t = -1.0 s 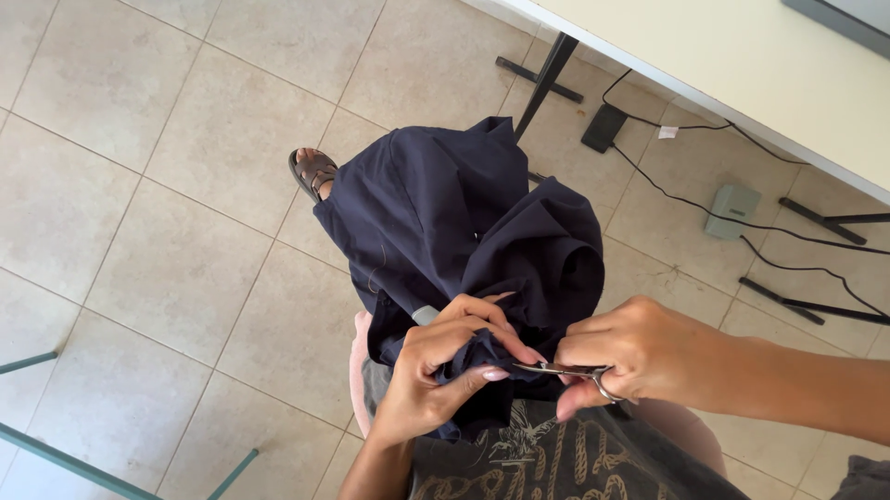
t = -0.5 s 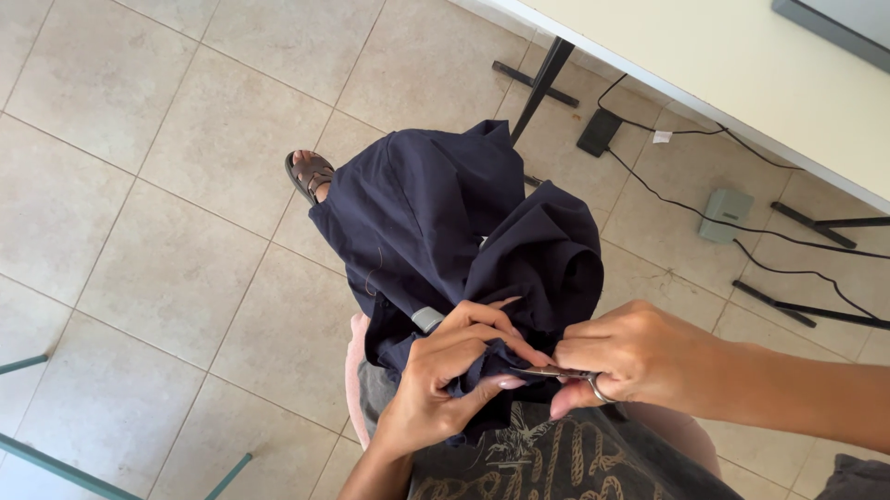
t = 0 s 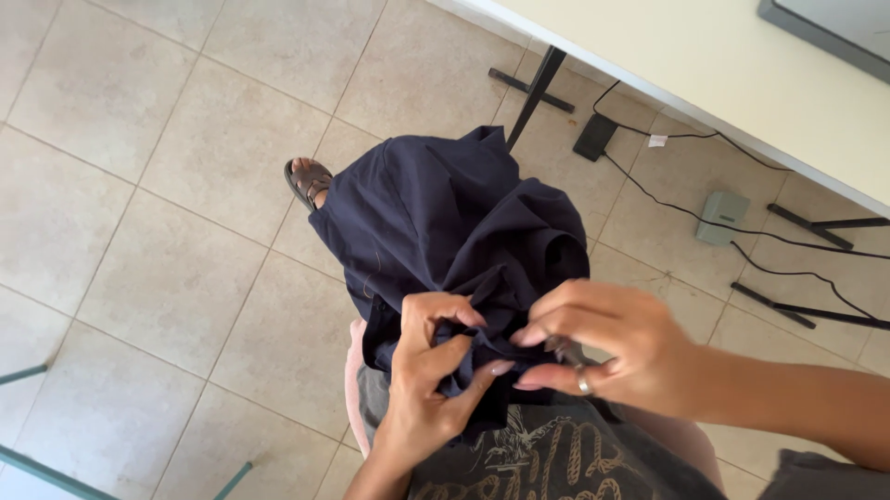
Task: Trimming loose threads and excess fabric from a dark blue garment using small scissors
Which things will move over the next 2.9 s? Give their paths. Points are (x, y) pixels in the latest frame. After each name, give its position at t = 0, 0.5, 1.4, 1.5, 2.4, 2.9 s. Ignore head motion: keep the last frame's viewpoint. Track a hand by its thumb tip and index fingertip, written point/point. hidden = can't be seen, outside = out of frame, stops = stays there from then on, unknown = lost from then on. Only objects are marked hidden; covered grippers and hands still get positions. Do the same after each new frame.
small metal scissors: (570, 356) (572, 330) (581, 336) (593, 343) (628, 283) (558, 347)
left hand: (507, 360)/(478, 361) (513, 371)/(478, 364) (508, 351)/(448, 376) (509, 354)/(451, 379) (490, 323)/(460, 349) (498, 333)/(474, 355)
right hand: (523, 382)/(531, 346) (524, 353)/(540, 352) (533, 340)/(533, 325) (539, 347)/(543, 329) (581, 311)/(601, 284) (559, 413)/(593, 358)

